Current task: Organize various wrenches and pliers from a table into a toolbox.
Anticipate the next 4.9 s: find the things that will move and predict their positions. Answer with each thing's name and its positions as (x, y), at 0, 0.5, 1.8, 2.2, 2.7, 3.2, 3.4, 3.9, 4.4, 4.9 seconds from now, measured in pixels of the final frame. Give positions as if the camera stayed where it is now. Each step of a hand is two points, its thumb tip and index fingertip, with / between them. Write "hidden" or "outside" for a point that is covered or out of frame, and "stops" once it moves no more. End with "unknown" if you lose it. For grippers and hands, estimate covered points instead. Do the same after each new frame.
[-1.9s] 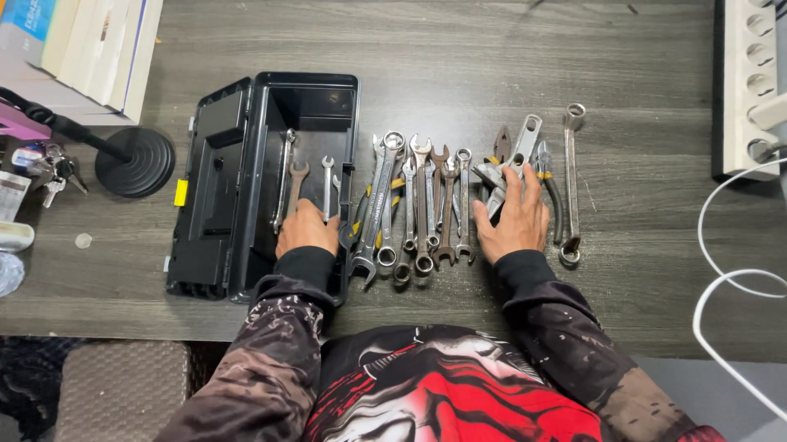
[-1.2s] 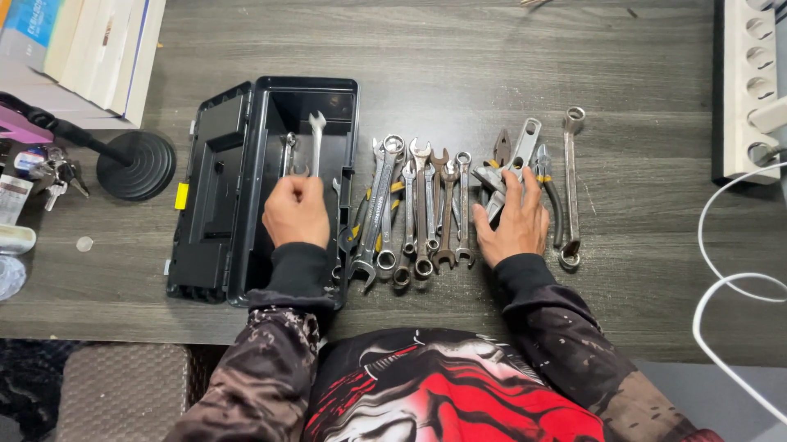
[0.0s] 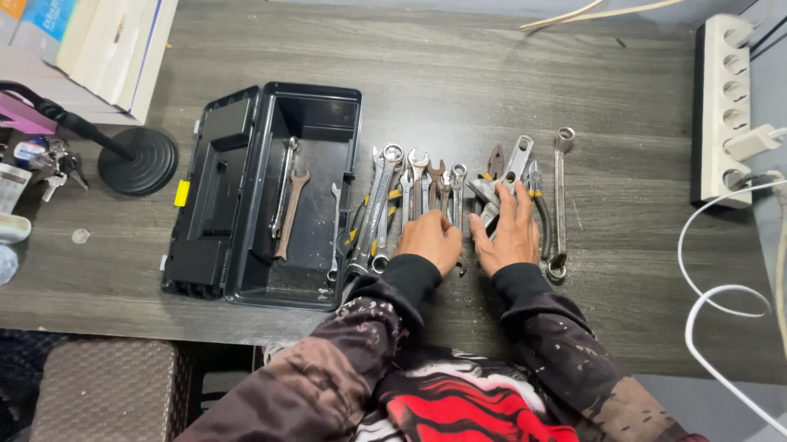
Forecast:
slim silver combination wrench: (334, 232) (334, 232) (307, 170) (415, 214) (436, 227) (443, 230) stops
silver adjustable wrench: (508, 183) (508, 183) (508, 183) (508, 183) (513, 182) (511, 184) (513, 176) (467, 150) (339, 133) (314, 189)
left hand: (452, 229)/(446, 231) (315, 182)/(309, 186) (302, 156)/(311, 167) (422, 196)/(423, 192) (444, 222)/(428, 210) (441, 221)/(425, 207) (431, 213)/(424, 203) (467, 177)/(439, 172) (361, 175)/(327, 172) (327, 212)/(311, 218)
right hand: (473, 219)/(501, 186) (475, 218)/(503, 185) (477, 217)/(505, 184) (476, 218)/(504, 186) (489, 201)/(524, 179) (493, 196)/(514, 195) (494, 191)/(515, 192) (469, 157)/(472, 155) (465, 197)/(480, 197) (460, 228)/(480, 223)

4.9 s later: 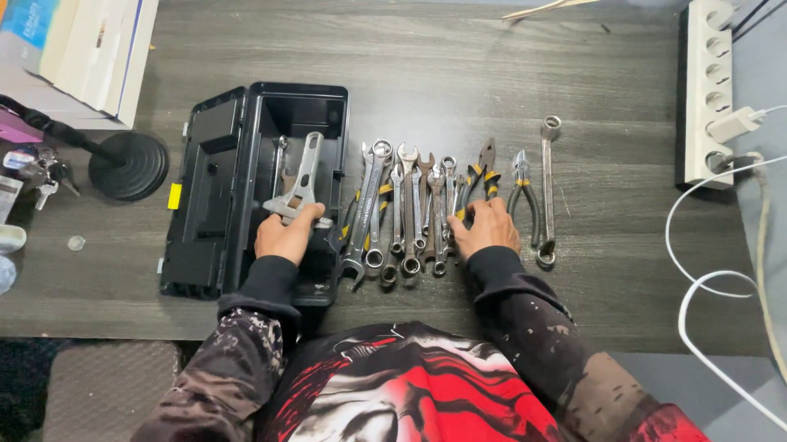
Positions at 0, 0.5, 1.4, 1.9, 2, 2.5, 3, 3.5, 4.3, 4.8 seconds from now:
silver adjustable wrench: (303, 187) (310, 194) (302, 168) stops
yellow-handled combination pliers: (480, 180) (484, 181) (368, 147) (302, 163) (305, 167) (298, 200) (277, 198) stops
gray-handled cutting pliers: (523, 193) (523, 193) (523, 193) (517, 183) (516, 178) (504, 185) (464, 173) (358, 132) (288, 176) (279, 183)
long offset ring wrench: (548, 192) (548, 192) (548, 192) (548, 192) (548, 192) (548, 192) (548, 192) (548, 192) (499, 195) (382, 143)
left hand: (318, 209)/(302, 215) (319, 203)/(300, 214) (399, 176)/(375, 169) (325, 188)/(289, 179) (326, 198)/(285, 178) (319, 224)/(277, 209) (333, 163)/(314, 156) (377, 173)/(350, 158) (307, 181)/(284, 164) (398, 153)/(375, 153)
right hand: (452, 219)/(471, 214) (463, 213)/(475, 217) (390, 205)/(391, 203) (486, 211)/(522, 197) (488, 210)/(516, 196) (496, 216)/(507, 212) (471, 193)/(473, 193) (439, 181)/(458, 176) (490, 226)/(508, 217) (381, 204)/(385, 168)

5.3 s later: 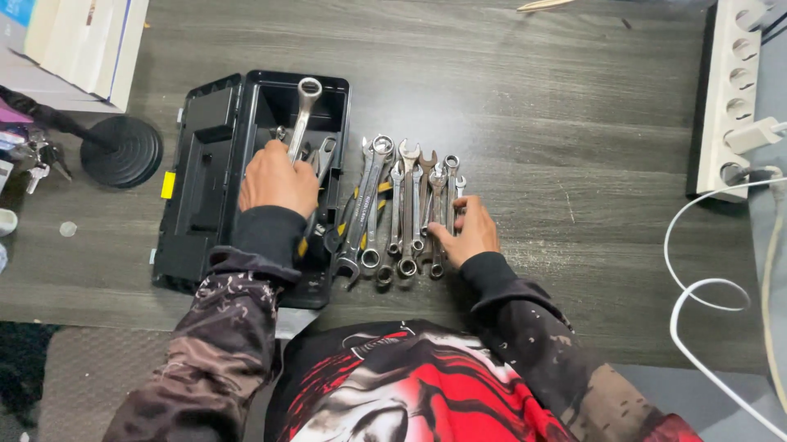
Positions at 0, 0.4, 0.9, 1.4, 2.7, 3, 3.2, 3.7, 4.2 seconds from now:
small silver combination wrench: (460, 209) (460, 209) (460, 209) (460, 209) (459, 211) (453, 214) (463, 222) (414, 182) (307, 166)
long offset ring wrench: (293, 157) (297, 183) (297, 192) stops
silver combination wrench: (450, 210) (450, 210) (447, 215) (449, 213) (314, 142) (309, 169) stops
left hand: (296, 164)/(286, 160) (296, 183)/(291, 174) (389, 197)/(379, 173) (389, 209)/(381, 195) (313, 144)/(309, 141) (316, 176)/(307, 175) (313, 177)/(307, 179) (400, 154)/(388, 165) (308, 164)/(302, 170)
right hand: (432, 225)/(460, 209) (449, 224)/(467, 223) (455, 232)/(467, 232) (446, 236)/(468, 233) (447, 220)/(467, 217) (455, 228)/(465, 225) (460, 241)/(474, 233) (421, 200)/(420, 193) (425, 232)/(447, 221)

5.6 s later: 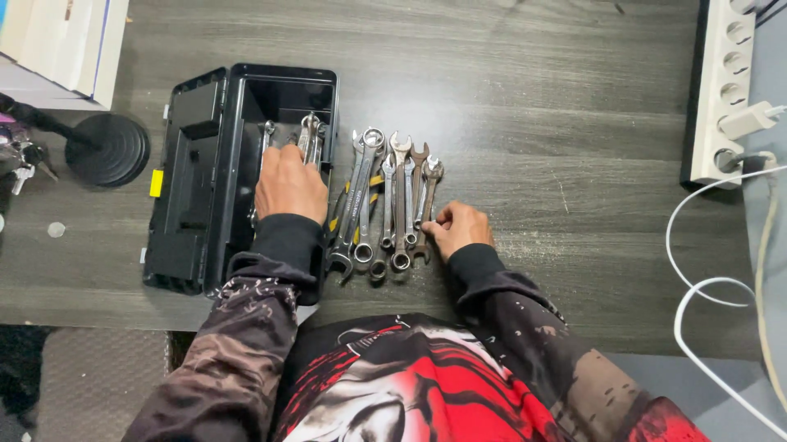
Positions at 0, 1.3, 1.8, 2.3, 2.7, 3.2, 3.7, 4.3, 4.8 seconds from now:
brown open-ended wrench: (428, 211) (377, 160) (302, 164) (304, 170) stops
short silver combination wrench: (424, 193) hidden (427, 197) (432, 201) (378, 162) (299, 156) hidden hidden hidden
small thin silver wrench: hidden (433, 195) (433, 195) (433, 195) (433, 195) (433, 195) (433, 196) (409, 177) (336, 124)
left hand: (311, 164)/(299, 161) (385, 156)/(377, 160) (300, 163)/(295, 154) (327, 154)/(318, 149) (385, 165)/(377, 178) (304, 159)/(293, 162) (322, 153)/(308, 147) (410, 188)/(401, 182) (333, 146)/(328, 148)
right hand: (425, 225)/(444, 221) (414, 191)/(408, 190) (423, 227)/(441, 224) (438, 220)/(445, 221) (397, 192)/(394, 193) (418, 223)/(444, 217) (427, 220)/(443, 225) (412, 209)/(403, 202) (412, 222)/(434, 220)

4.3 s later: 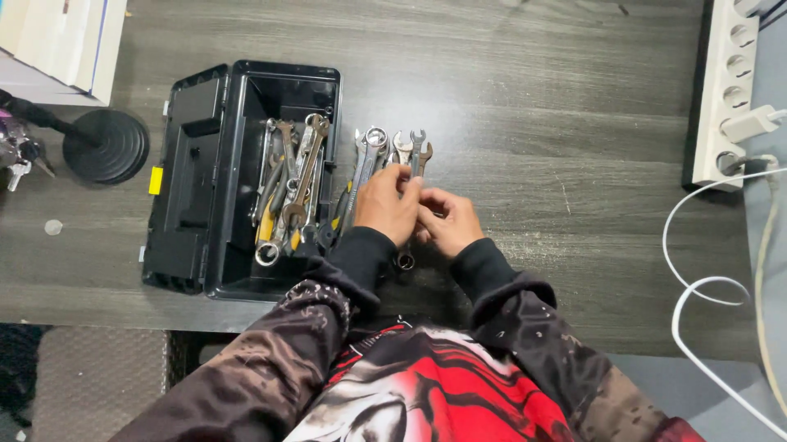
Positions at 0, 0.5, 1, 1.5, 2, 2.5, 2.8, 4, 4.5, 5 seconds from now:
small thin silver wrench: (416, 169) (343, 115) (308, 147) (295, 122) stops
medium silver combination wrench: (419, 196) (422, 195) (426, 193) (391, 144) (299, 126) (297, 156) hidden hidden hidden hidden
large steel combination wrench: (405, 201) (405, 201) (405, 201) (405, 201) (405, 201) (420, 198) (418, 190) (309, 134) (285, 159) (282, 156)
left hand: (416, 181)/(407, 175) (339, 137)/(334, 139) (303, 152)/(299, 157) (402, 151)/(386, 161) (303, 140)/(295, 141) (304, 160)/(294, 150) (363, 145)/(361, 144) (310, 150)/(300, 136) (294, 165)/(284, 153) (390, 155)/(384, 153)
right hand: (417, 202)/(408, 195) (416, 216)/(438, 213) (424, 217)/(428, 221) (396, 184)/(394, 181) (405, 234)/(429, 229) (416, 233)/(429, 232) (416, 211)/(421, 221) (427, 215)/(446, 221) (411, 220)/(435, 224) (429, 209)/(433, 219)

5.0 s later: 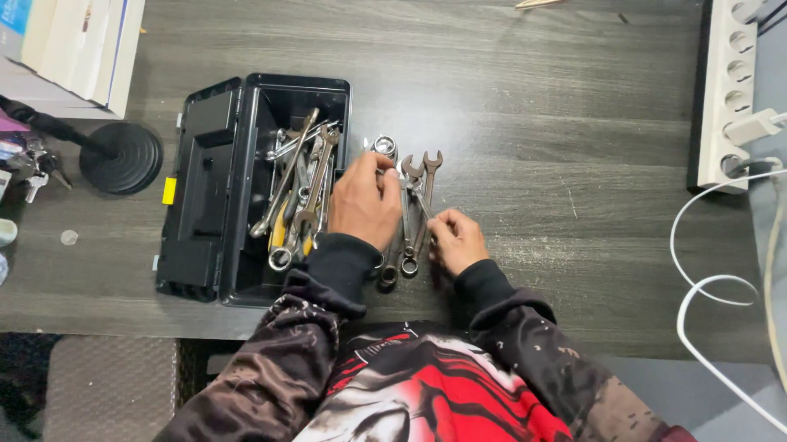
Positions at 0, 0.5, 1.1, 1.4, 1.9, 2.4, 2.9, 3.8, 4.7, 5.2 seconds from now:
tiny silver wrench: (424, 209) (390, 155) (319, 157) (315, 165) hidden hidden hidden hidden hidden hidden
brown combination wrench: (424, 212) (424, 212) (428, 214) (435, 217) (437, 189) (353, 140) (306, 163) (309, 172) (309, 172) hidden
narrow silver combination wrench: (406, 214) (406, 214) (406, 214) (406, 214) (406, 214) (406, 214) (414, 221) (371, 159) (283, 178) (281, 175)
left hand: (392, 172)/(386, 170) (389, 166)/(383, 168) (323, 167)/(315, 165) (323, 171)/(314, 165) (403, 177)/(398, 175) (347, 159)/(346, 159) (308, 174)/(300, 165) (377, 167)/(371, 173) (293, 176)/(290, 171) (337, 164)/(334, 158)
right hand: (431, 223)/(435, 233) (419, 205)/(415, 220) (418, 227)/(439, 236) (429, 231)/(443, 241) (432, 208)/(428, 211) (418, 210)/(431, 212) (409, 239)/(419, 238) (396, 200)/(392, 205) (394, 234)/(409, 237) (409, 233)/(418, 240)

